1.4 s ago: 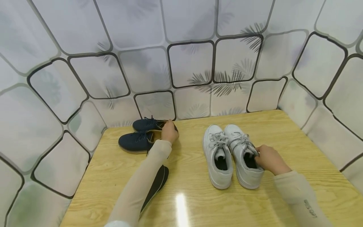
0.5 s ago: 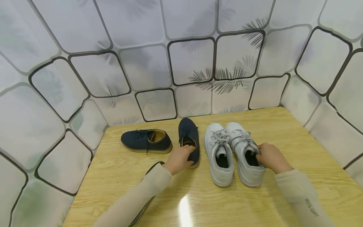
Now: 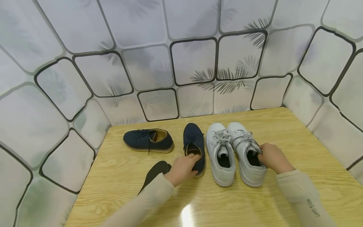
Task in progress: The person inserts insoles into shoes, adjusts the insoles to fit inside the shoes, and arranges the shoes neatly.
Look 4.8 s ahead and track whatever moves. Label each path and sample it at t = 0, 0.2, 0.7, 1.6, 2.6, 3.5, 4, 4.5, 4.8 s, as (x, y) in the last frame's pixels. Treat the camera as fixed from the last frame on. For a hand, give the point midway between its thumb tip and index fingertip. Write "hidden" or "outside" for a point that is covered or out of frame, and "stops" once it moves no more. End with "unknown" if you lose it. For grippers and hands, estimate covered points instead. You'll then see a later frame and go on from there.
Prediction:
navy lace-up shoe: (194, 147) (195, 149) (194, 152) (194, 157) stops
black insole: (152, 176) (152, 176) (152, 176) (145, 190) (160, 162) hidden hidden (164, 154) (203, 146)
left hand: (200, 165) (200, 167) (201, 170) (158, 166) (159, 144) (172, 149) (183, 151) (192, 139) (192, 140)

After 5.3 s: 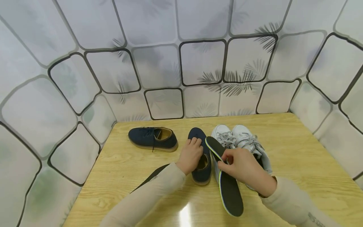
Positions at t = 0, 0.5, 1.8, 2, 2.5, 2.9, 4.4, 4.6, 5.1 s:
black insole: (226, 177) (214, 184) (201, 174) (205, 178) (203, 180) (200, 173) (198, 166) (198, 165) (199, 161)
left hand: (199, 150) (198, 152) (201, 151) (201, 152) (200, 153) (200, 153) (200, 153) (200, 153) (184, 161)
right hand: (219, 164) (210, 175) (196, 161) (195, 165) (200, 172) (197, 166) (197, 176) (200, 178) (197, 176)

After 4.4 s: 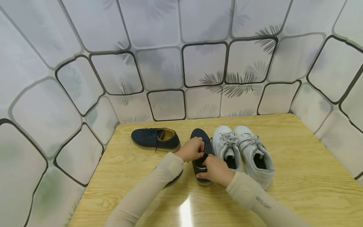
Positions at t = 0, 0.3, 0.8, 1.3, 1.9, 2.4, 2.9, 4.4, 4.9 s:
navy lace-up shoe: (156, 139) (156, 139) (156, 139) (156, 139) (160, 140) (175, 150) (180, 153) stops
black insole: (171, 182) (171, 182) (171, 182) (171, 182) (171, 182) (171, 182) (171, 182) (155, 194) (175, 154)
left hand: (202, 153) (202, 153) (187, 161) (173, 154) (178, 144) (185, 162) (187, 170) (160, 183) (161, 144)
right hand: (200, 175) (203, 178) (200, 176) (198, 175) (200, 174) (202, 175) (202, 175) (202, 176) (199, 162)

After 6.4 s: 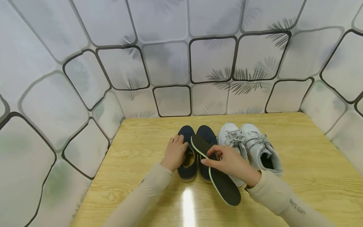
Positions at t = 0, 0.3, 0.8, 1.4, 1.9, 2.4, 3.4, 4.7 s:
black insole: (217, 170) (215, 180) (194, 173) (186, 162) stops
left hand: (185, 150) (185, 150) (187, 149) (187, 150) (186, 149) (187, 150) (187, 150) (189, 165)
right hand: (205, 157) (199, 170) (186, 161) (187, 173) (185, 170) (185, 167) (184, 176) unknown

